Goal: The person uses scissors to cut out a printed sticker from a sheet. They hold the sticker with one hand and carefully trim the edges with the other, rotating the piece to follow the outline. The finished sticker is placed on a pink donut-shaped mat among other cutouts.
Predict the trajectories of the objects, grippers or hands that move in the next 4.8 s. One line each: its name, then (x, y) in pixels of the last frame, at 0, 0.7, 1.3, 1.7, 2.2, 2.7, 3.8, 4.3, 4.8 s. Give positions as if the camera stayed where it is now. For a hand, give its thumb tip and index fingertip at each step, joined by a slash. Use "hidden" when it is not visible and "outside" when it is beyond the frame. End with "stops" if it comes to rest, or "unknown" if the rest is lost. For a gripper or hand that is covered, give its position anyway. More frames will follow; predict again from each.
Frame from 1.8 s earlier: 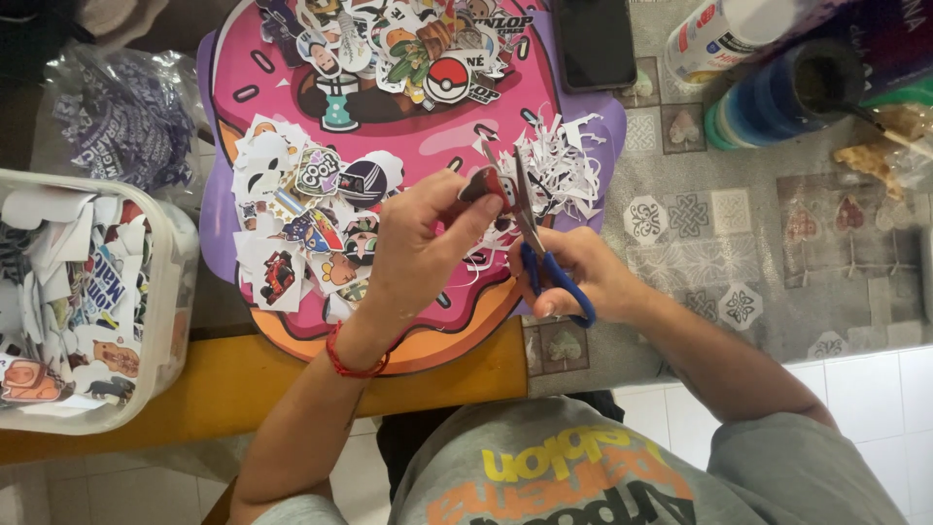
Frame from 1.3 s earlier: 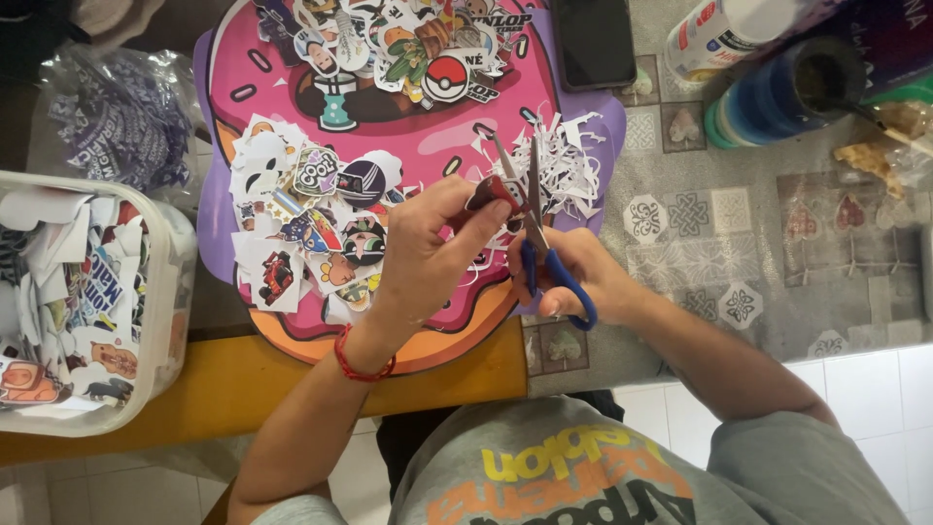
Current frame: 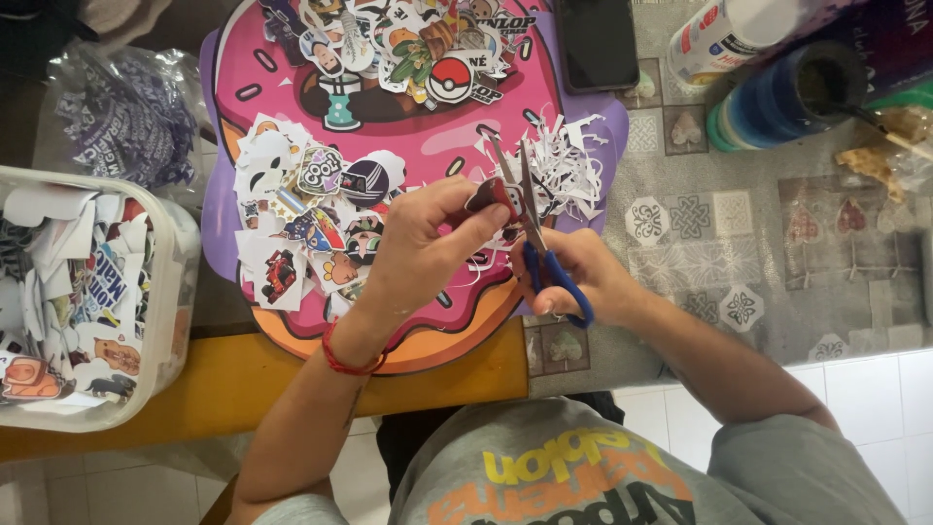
red and black sticker: (493, 197) (495, 202) (494, 192) (498, 194) (494, 193) (494, 193) (495, 210) (514, 219) (528, 219)
left hand: (501, 210)/(495, 229) (503, 221)/(498, 238) (495, 203)/(494, 223) (499, 205)/(497, 223) (492, 203)/(490, 223) (488, 198)/(489, 218) (488, 199)/(494, 218) (505, 208)/(507, 225) (516, 214)/(516, 235)
right hand: (531, 309)/(518, 276) (528, 311)/(517, 276) (526, 310)/(516, 275) (528, 314)/(512, 274) (529, 312)/(519, 281) (526, 312)/(521, 283) (522, 316)/(523, 285) (538, 329)/(528, 289) (545, 318)/(516, 275)

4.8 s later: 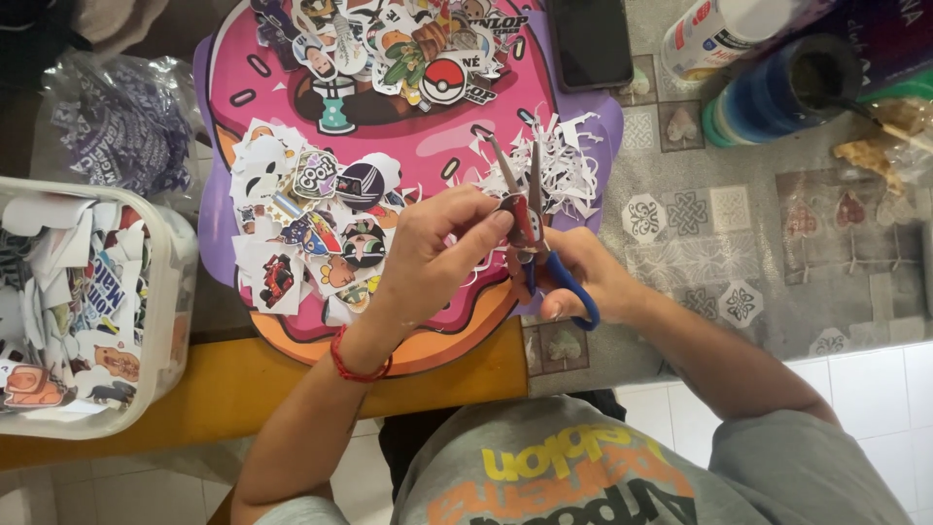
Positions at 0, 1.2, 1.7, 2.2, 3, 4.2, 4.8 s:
red and black sticker: (520, 219) (504, 214) (490, 211) (483, 208) (485, 204) (489, 194) (490, 195)
left hand: (508, 214)/(509, 235) (492, 205)/(501, 218) (478, 195)/(486, 210) (476, 192)/(485, 204) (485, 196)/(487, 209) (492, 206)/(492, 214) (491, 202)/(496, 211)
right hand: (539, 318)/(511, 275) (530, 309)/(522, 279) (524, 310)/(521, 280) (518, 308)/(523, 283) (521, 317)/(515, 281) (521, 306)/(518, 275) (518, 313)/(511, 273)

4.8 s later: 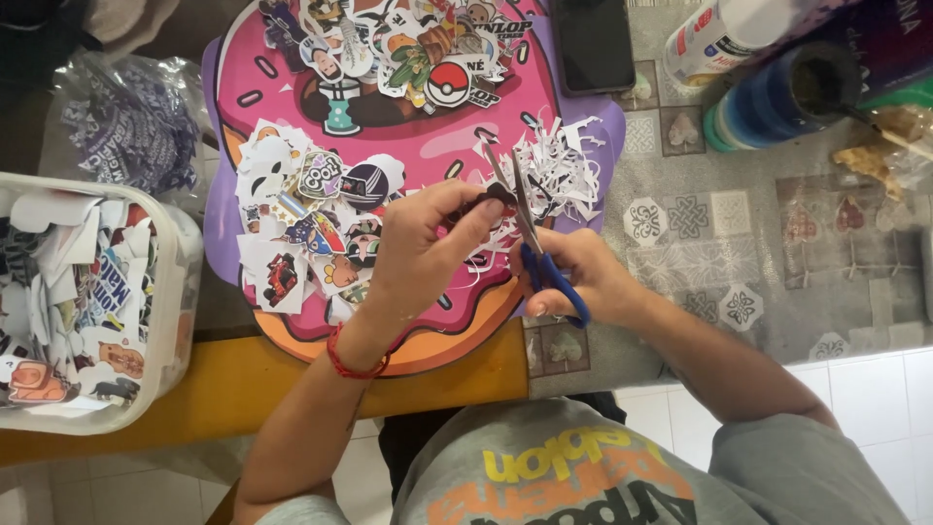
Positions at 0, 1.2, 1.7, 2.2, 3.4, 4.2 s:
red and black sticker: (494, 197) (492, 197) (489, 195) (490, 201) (486, 206) (506, 212)
right hand: (521, 314)/(514, 275) (521, 311)/(517, 278) (521, 311)/(517, 279) (522, 315)/(517, 280) (519, 322)/(523, 291) (539, 319)/(518, 287)

